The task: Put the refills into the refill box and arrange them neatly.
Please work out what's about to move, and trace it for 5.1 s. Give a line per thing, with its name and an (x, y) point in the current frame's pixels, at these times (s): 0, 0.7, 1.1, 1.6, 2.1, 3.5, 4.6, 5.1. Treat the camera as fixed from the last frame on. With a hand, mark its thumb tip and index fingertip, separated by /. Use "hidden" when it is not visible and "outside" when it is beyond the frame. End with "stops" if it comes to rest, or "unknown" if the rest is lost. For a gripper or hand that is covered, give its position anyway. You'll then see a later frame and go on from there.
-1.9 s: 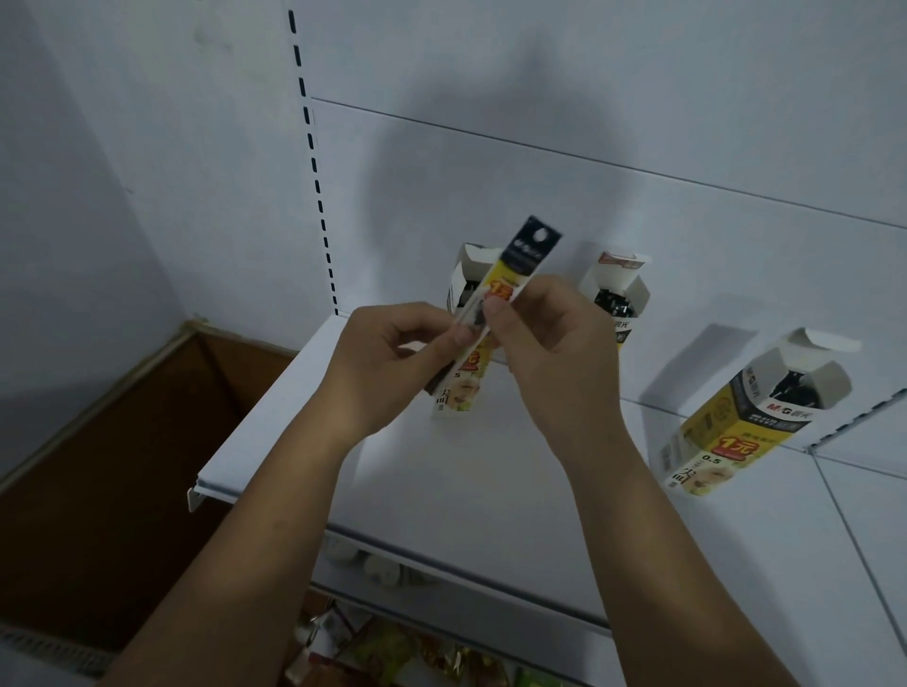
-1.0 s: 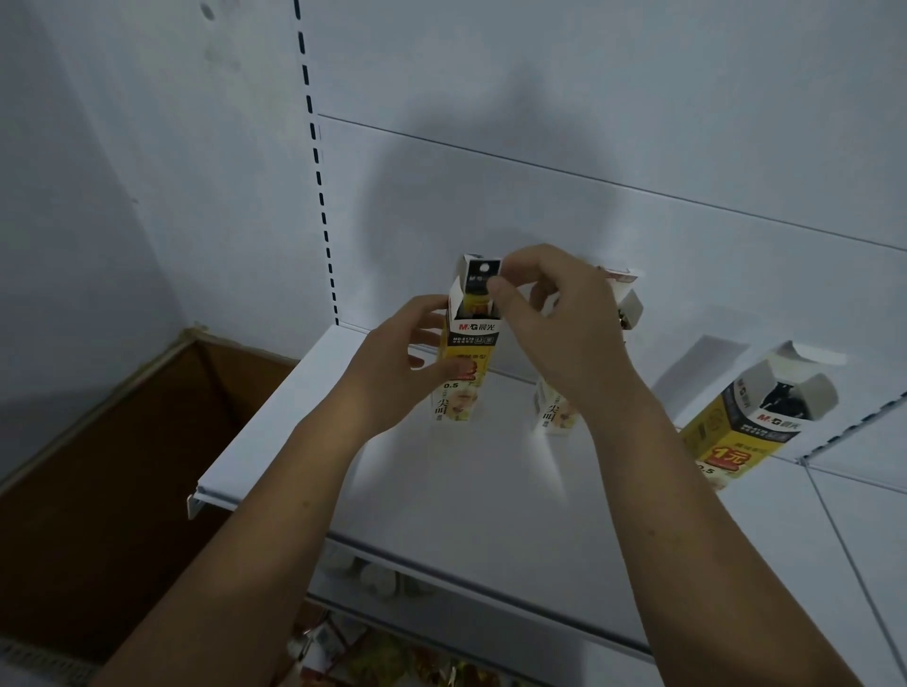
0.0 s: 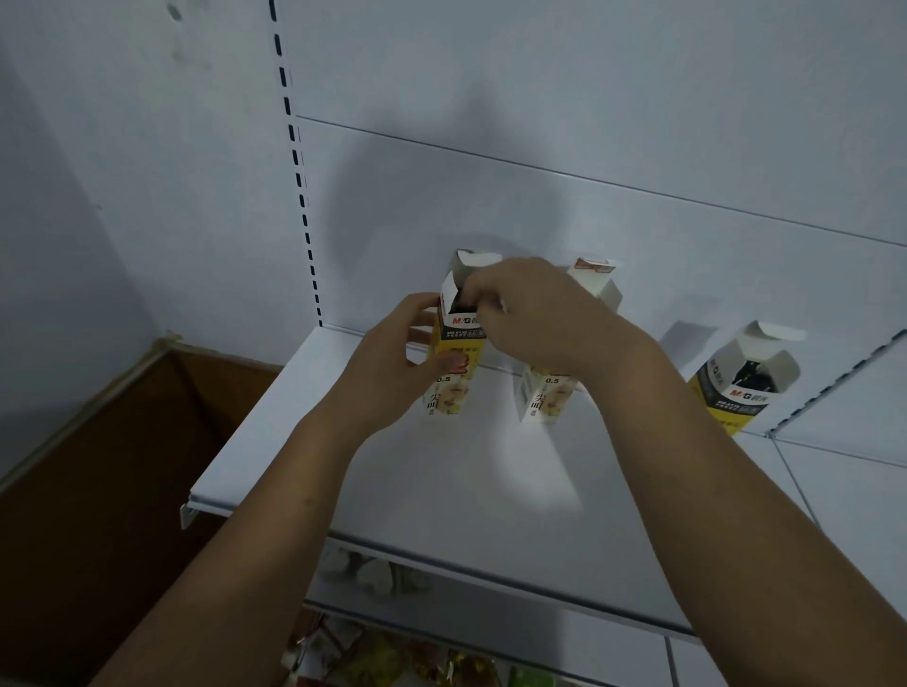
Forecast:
left hand: (457, 350)/(446, 301) (447, 347)/(417, 283) (461, 382)/(452, 350) (858, 654)/(833, 580) outside outside outside outside
right hand: (489, 305)/(464, 319) (497, 302)/(475, 280) (497, 367)/(502, 341) outside/(896, 618) outside outside outside outside

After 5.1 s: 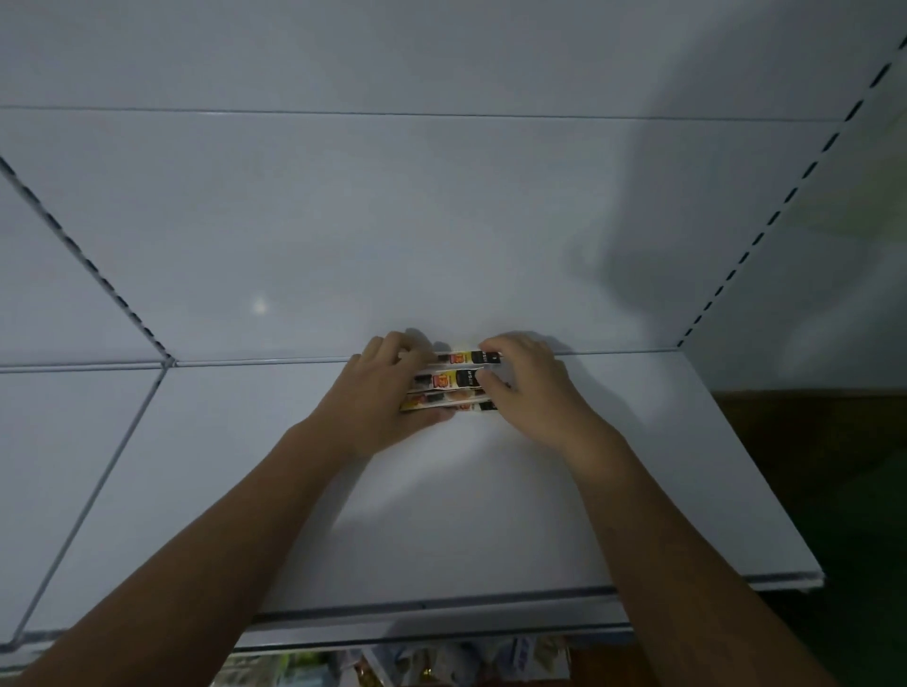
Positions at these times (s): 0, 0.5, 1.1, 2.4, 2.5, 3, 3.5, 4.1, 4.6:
bunch of refill packets: (446, 390) (439, 395) (404, 378) (396, 390) (395, 386) (385, 379) (365, 374) (337, 365) (331, 353)
black and yellow refill packet: (446, 357) (446, 357) (446, 357) (446, 357) (446, 357) (446, 357) (446, 357) (426, 380) (433, 376)
left hand: (449, 415)/(439, 359) (429, 417)/(411, 402) (396, 346)/(393, 369) (419, 389)/(436, 387) (416, 382)/(422, 404) (426, 385)/(401, 409) (403, 356)/(385, 390) (374, 351)/(363, 374) (378, 360)/(373, 359)
right hand: (481, 371)/(481, 348) (474, 379)/(482, 367) (444, 431)/(451, 386) (417, 372)/(422, 356) (410, 368)/(417, 345) (411, 331)/(417, 282) (436, 309)/(425, 286) (433, 383)/(430, 384) (440, 375)/(441, 393)

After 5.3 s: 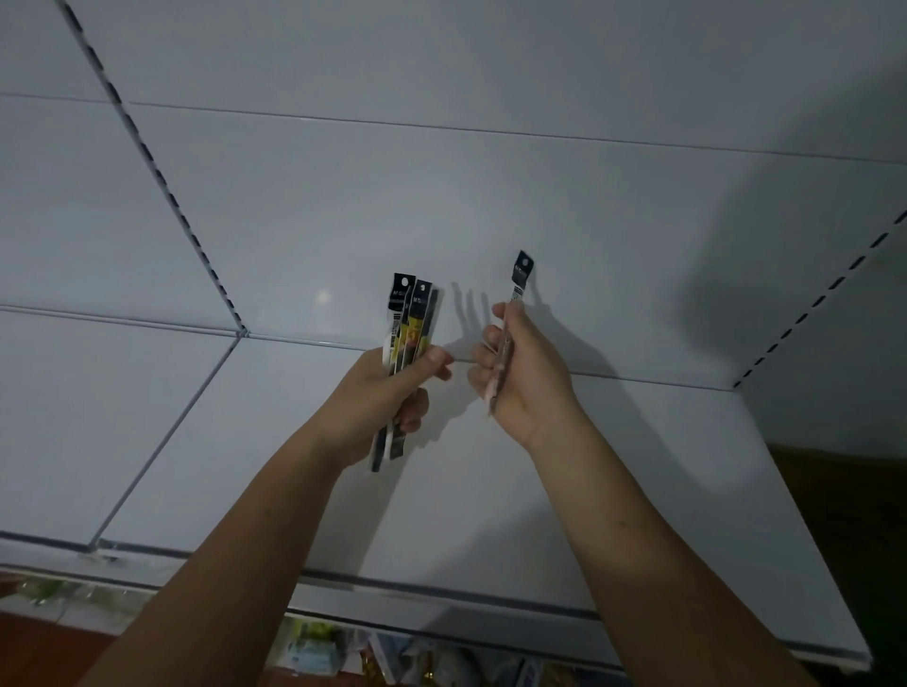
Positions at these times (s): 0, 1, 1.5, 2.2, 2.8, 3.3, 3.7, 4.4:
bunch of refill packets: (402, 361) outside outside outside outside outside outside outside
black and yellow refill packet: (507, 333) outside outside outside outside outside outside outside
left hand: (443, 352)/(445, 374) outside outside outside outside outside outside outside
right hand: (511, 302)/(491, 317) outside outside outside outside outside outside outside

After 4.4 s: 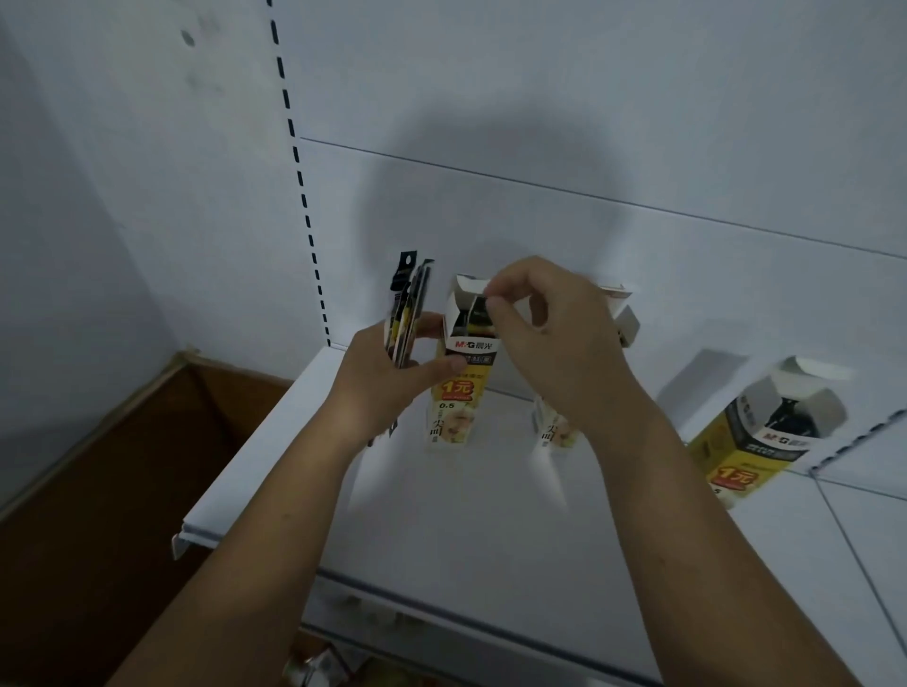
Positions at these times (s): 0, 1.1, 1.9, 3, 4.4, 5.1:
bunch of refill packets: (401, 334) (388, 363) (405, 375) (404, 340) (407, 345) (425, 383)
pair of refill packets: hidden hidden (483, 380) (484, 293) hidden hidden
left hand: (460, 357)/(452, 326) (412, 344)/(426, 364) (438, 372)/(456, 372) (460, 358)/(451, 320) (457, 363)/(455, 321) (455, 359)/(469, 403)
right hand: (498, 298)/(486, 296) (489, 343)/(476, 341) (513, 347)/(499, 347) (487, 283)/(480, 298) (496, 355)/(456, 362) (475, 350)/(466, 362)

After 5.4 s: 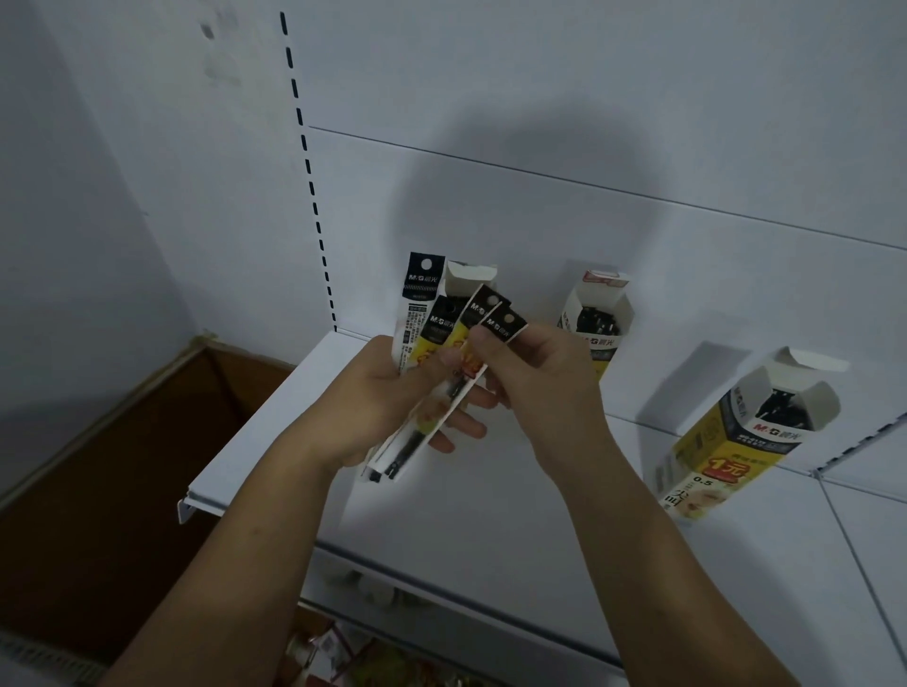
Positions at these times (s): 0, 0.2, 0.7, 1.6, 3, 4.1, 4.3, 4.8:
bunch of refill packets: (411, 354) (403, 351) (401, 318) (409, 325) (386, 322) (457, 372) (523, 311) (523, 237)
pair of refill packets: (451, 380) (492, 345) (534, 214) (470, 299) hidden hidden hidden hidden
left hand: (453, 345)/(482, 365) (436, 337)/(462, 364) (458, 349)/(444, 300) (458, 349)/(452, 311) (432, 320)/(420, 305) (480, 389)/(466, 414) (439, 341)/(449, 355) (462, 365)/(455, 310)
right hand: (481, 332)/(477, 356) (531, 301)/(521, 317) (574, 166)/(562, 171) (469, 296)/(459, 295) (510, 311)/(491, 304) (480, 344)/(469, 349) (550, 287)/(537, 292) (542, 206)/(536, 210)

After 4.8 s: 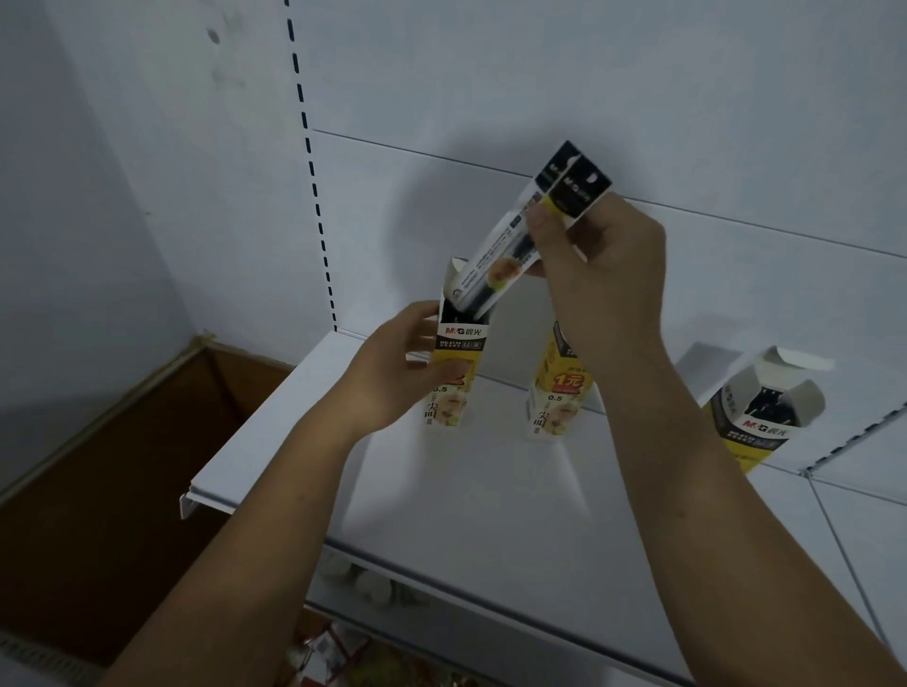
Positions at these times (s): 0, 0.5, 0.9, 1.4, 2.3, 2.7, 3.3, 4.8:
bunch of refill packets: (522, 238) (501, 248) (496, 250) (476, 264) (470, 296) (470, 308) hidden hidden
right hand: (540, 209)/(535, 211) (511, 229)/(497, 224) (489, 271)/(482, 273) (469, 298)/(469, 278) (467, 288)/(461, 291) (464, 308)/(452, 311) (481, 311)/(462, 316) (477, 344)/(458, 350)

